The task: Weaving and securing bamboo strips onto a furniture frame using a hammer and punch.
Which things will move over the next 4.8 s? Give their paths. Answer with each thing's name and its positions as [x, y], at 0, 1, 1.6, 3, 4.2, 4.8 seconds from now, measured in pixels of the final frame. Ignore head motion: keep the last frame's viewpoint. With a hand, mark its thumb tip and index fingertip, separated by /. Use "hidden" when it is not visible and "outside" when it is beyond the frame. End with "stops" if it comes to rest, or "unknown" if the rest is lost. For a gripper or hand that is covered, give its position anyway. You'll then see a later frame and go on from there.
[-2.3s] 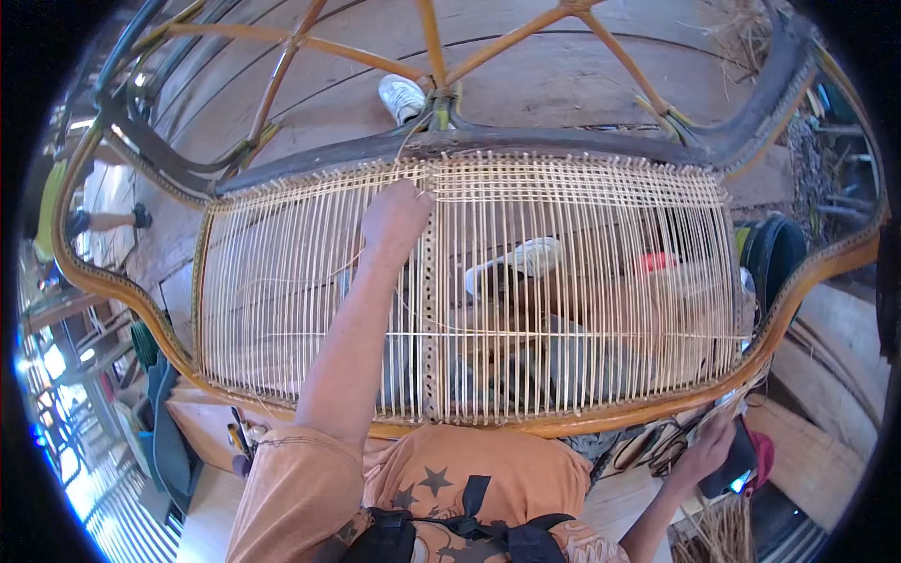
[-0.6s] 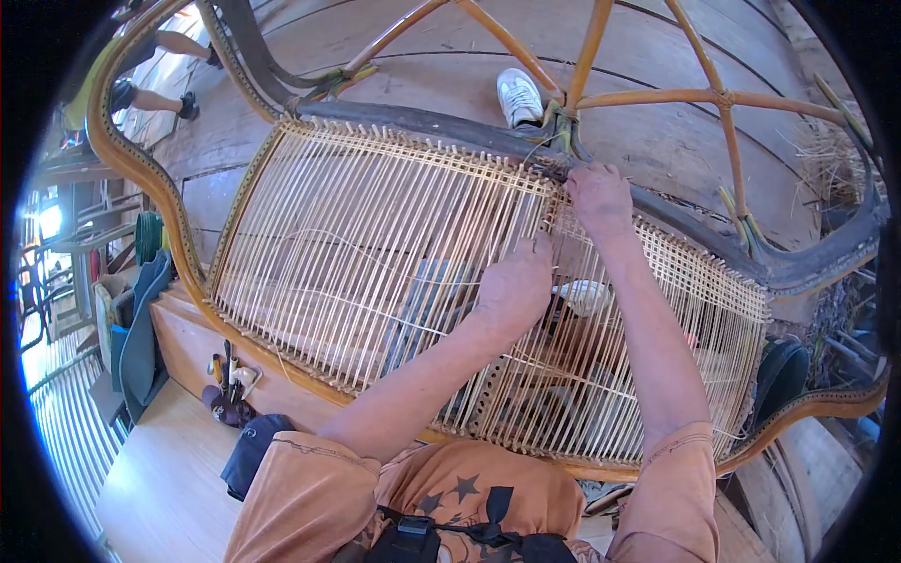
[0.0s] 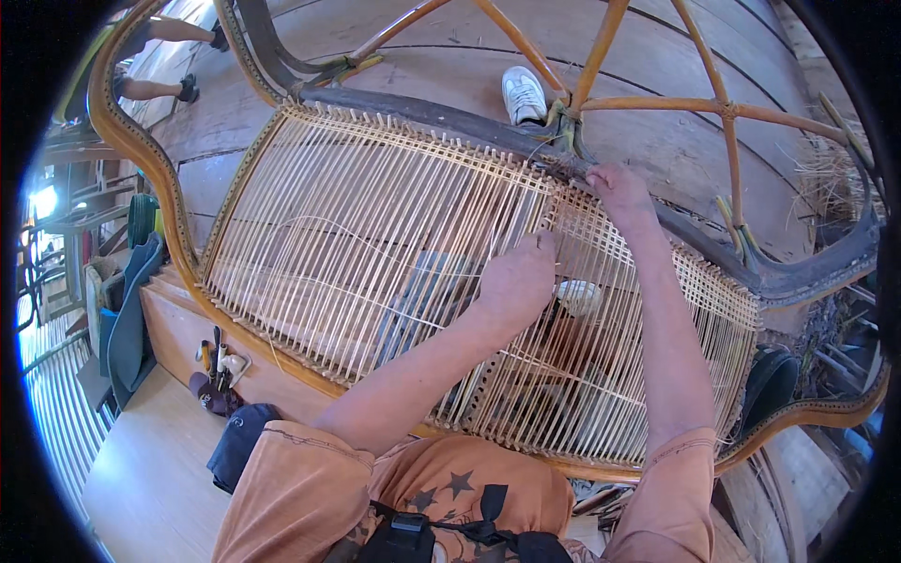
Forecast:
left hand: [534, 264]/[536, 237] [542, 268]/[539, 245] [538, 266]/[535, 239] [537, 269]/[536, 255] [463, 424]/[465, 409] [470, 399]/[477, 387]
right hand: [593, 175]/[593, 172] [614, 180]/[610, 175] [595, 199]/[594, 196] [557, 218]/[549, 209] [558, 207]/[568, 217] [554, 211]/[562, 211]

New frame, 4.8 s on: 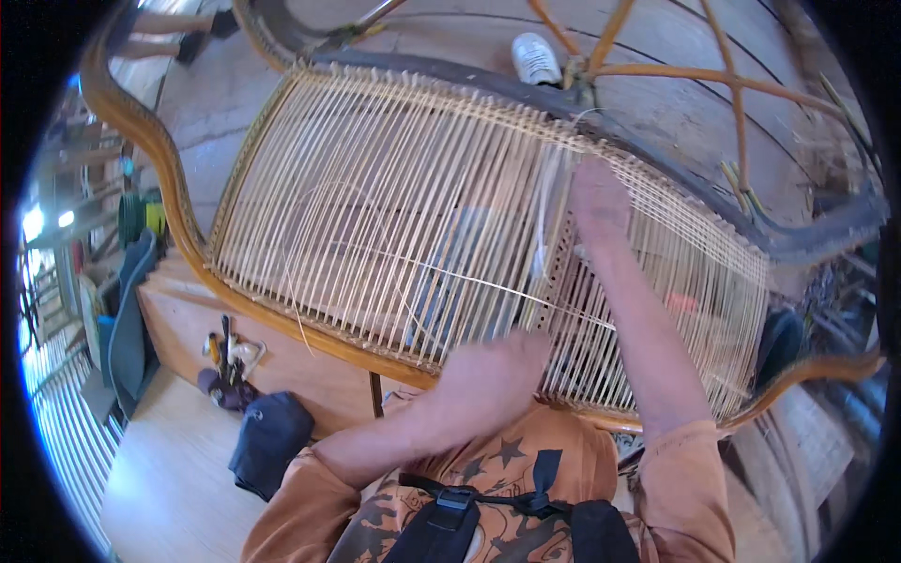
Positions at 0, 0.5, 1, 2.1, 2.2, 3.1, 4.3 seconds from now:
long thin bamboo strip: [542, 303] [540, 292] [529, 279] [513, 302] [493, 322] [502, 348] [453, 360]
left hand: [523, 357]/[528, 345] [454, 286]/[458, 267] [490, 307]/[495, 277] [462, 304]/[448, 298] [447, 325]/[432, 319] [391, 319]/[380, 312] [182, 363]/[175, 350]
right hand: [582, 172]/[589, 171] [779, 392]/[782, 385] [776, 367]/[773, 362] [734, 410]/[727, 402] [731, 409]/[723, 401] [742, 414]/[740, 406] [721, 423]/[717, 415]

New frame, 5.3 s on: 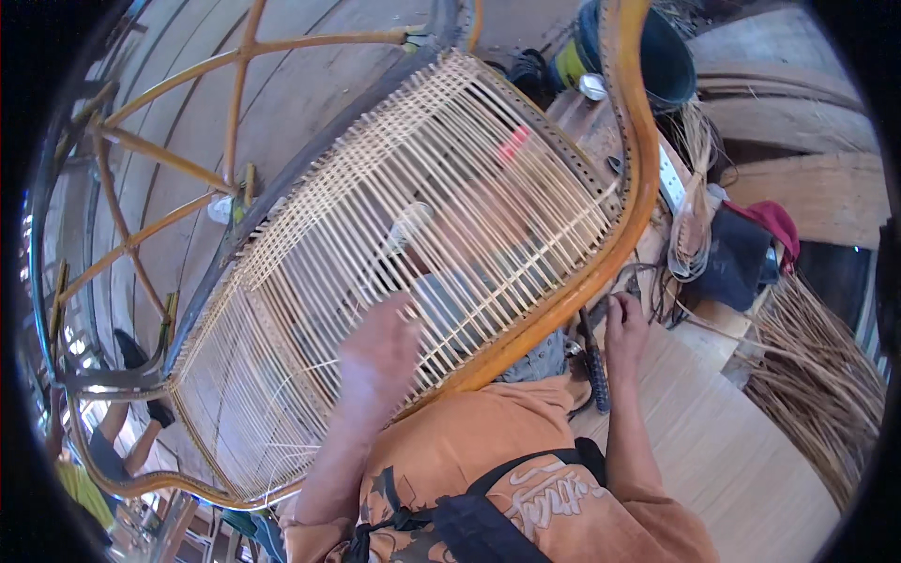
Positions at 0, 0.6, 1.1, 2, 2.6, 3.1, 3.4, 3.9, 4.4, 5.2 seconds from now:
hammer with dark wrapped handle: [594, 363] [594, 363] [594, 363] [594, 363] [594, 363] [594, 363] [585, 367] [677, 351] [278, 356] [294, 342]
punch with black wrapped grip: hidden hidden hidden [668, 290] [444, 267] [311, 249] [209, 266] [210, 257] [215, 267] [225, 253]
long thin bamboo strip: [422, 360] [475, 384] [424, 388] [365, 419] stops
left hand: [417, 330]/[414, 311] [444, 409]/[440, 402] [421, 418]/[411, 402] [287, 270]/[261, 265] [293, 268]/[262, 265] [322, 269]/[311, 247] [234, 260]/[228, 252] [223, 245]/[230, 247] [228, 250]/[235, 253] [236, 243]/[238, 245]
right hand: [612, 308]/[613, 304] [719, 262]/[710, 256] [621, 286]/[630, 292] [685, 268]/[670, 240] [458, 291]/[446, 257] [574, 215]/[567, 198] [598, 299]/[600, 296] [700, 290]/[712, 262] [282, 292]/[296, 298] [290, 282]/[296, 294]

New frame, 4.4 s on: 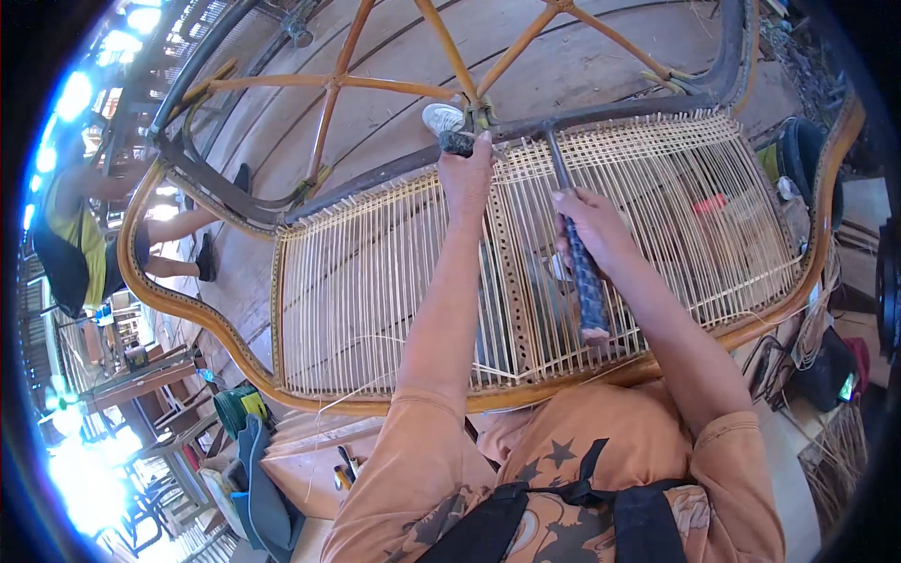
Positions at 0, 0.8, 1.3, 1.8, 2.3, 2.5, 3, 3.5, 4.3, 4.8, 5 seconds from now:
hammer with dark wrapped handle: [574, 236] [558, 244] [558, 248] [547, 249] [552, 256] [564, 255] [559, 250] [546, 250] [545, 248] [578, 242] [580, 241]
punch with black wrapped grip: [456, 144] [471, 140] [456, 144] [463, 146] [466, 153] [456, 156] [440, 160] [459, 158] [455, 155] [472, 154] [478, 144]
left hand: [488, 136]/[486, 146] [496, 137]/[484, 143] [483, 138]/[479, 145] [484, 141]/[480, 147] [489, 150]/[483, 157] [485, 147]/[481, 154] [473, 148]/[473, 154] [483, 151]/[476, 155] [480, 145]/[476, 151] [498, 145]/[494, 148] [504, 138]/[499, 145]
right hand: [557, 197]/[562, 211] [548, 198]/[538, 215] [549, 200]/[541, 218] [539, 202]/[531, 219] [544, 208]/[536, 225] [552, 208]/[545, 225] [549, 207]/[541, 225] [539, 206]/[531, 225] [536, 203]/[531, 222] [579, 198]/[567, 213] [576, 191]/[564, 206]

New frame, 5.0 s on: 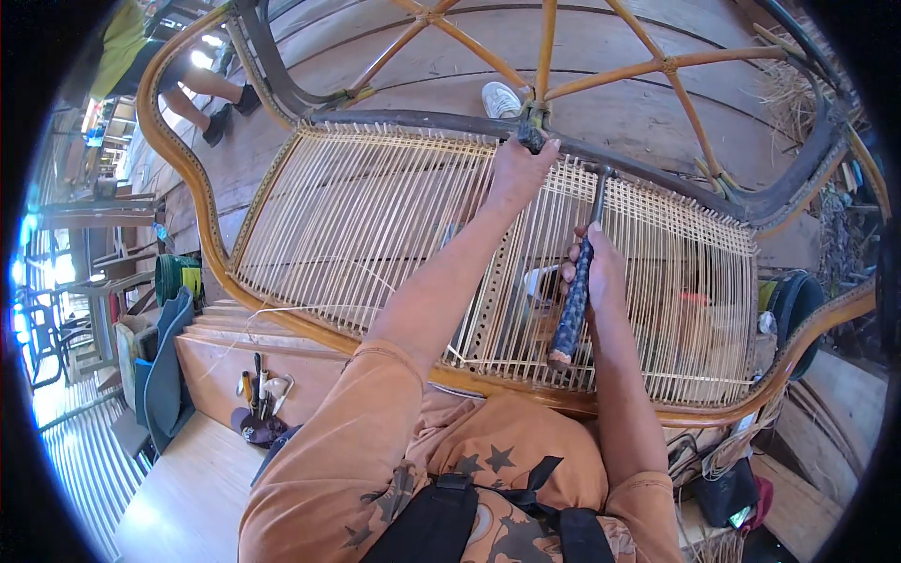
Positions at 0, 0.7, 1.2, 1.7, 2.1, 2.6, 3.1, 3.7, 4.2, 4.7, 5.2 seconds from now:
hammer with dark wrapped handle: [583, 267] [568, 269] [580, 272] [567, 265] [577, 273] [575, 276] [591, 279] [583, 270] [602, 276] [606, 282] [616, 283]
punch with black wrapped grip: [529, 138] [525, 143] [534, 140] [540, 142] [534, 147] [536, 149] [561, 150] [556, 146] [566, 150] [580, 158] [587, 161]
left hand: [555, 146]/[547, 149] [551, 151]/[541, 153] [561, 148]/[554, 151] [565, 151]/[556, 151] [563, 153]/[555, 155] [565, 158]/[557, 160] [579, 157]/[569, 159] [581, 154]/[570, 156] [591, 159]/[581, 162] [600, 166]/[590, 169] [608, 171]/[599, 173]
right hand: [594, 224]/[576, 232] [580, 225]/[562, 233] [599, 229]/[579, 237] [583, 225]/[563, 234] [592, 231]/[575, 241] [588, 236]/[569, 247] [601, 236]/[581, 246] [595, 226]/[575, 236] [623, 236]/[600, 244] [622, 240]/[599, 248] [632, 244]/[610, 250]

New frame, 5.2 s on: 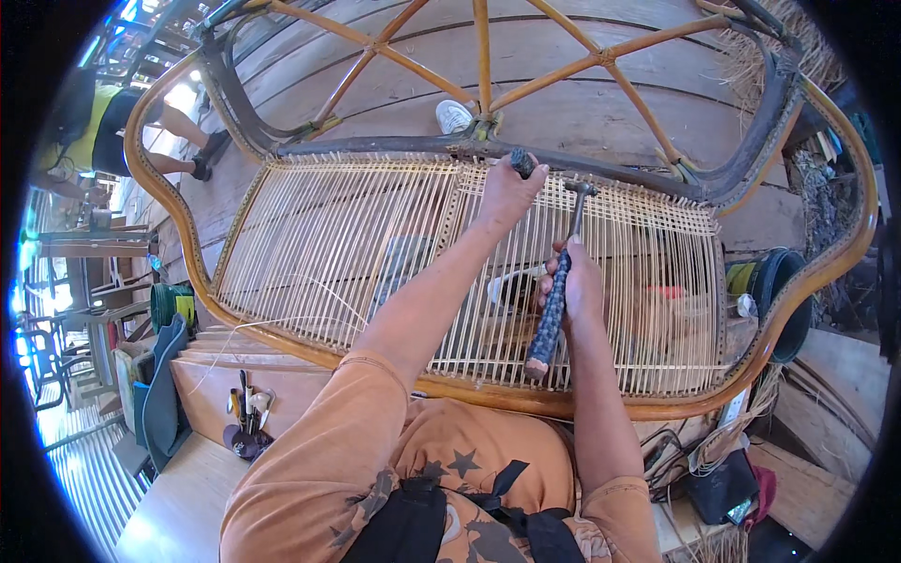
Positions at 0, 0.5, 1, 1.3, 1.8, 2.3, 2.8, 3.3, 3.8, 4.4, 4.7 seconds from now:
hammer with dark wrapped handle: [560, 279] [561, 285] [552, 288] [566, 287] [577, 285] [568, 285] [566, 289] [589, 287] [582, 286] [595, 286] [605, 289]
punch with black wrapped grip: [522, 163] [518, 162] [520, 163] [519, 162] [520, 157] [529, 161] [531, 166] [530, 158] [540, 161] [540, 164] [557, 164]
left hand: [543, 170]/[536, 173] [541, 167]/[535, 175] [543, 170]/[535, 174] [545, 168]/[539, 175] [550, 162]/[544, 170] [557, 168]/[549, 176] [558, 174]/[548, 180] [557, 166]/[549, 170] [566, 173]/[556, 174] [567, 170]/[560, 177] [583, 173]/[577, 180]
right hand: [571, 237]/[552, 247] [573, 240]/[554, 252] [562, 244]/[544, 257] [581, 244]/[560, 254] [596, 243]/[573, 251] [585, 243]/[564, 253] [580, 247]/[560, 258] [603, 246]/[581, 254] [594, 245]/[574, 255] [612, 248]/[590, 257] [623, 250]/[600, 259]

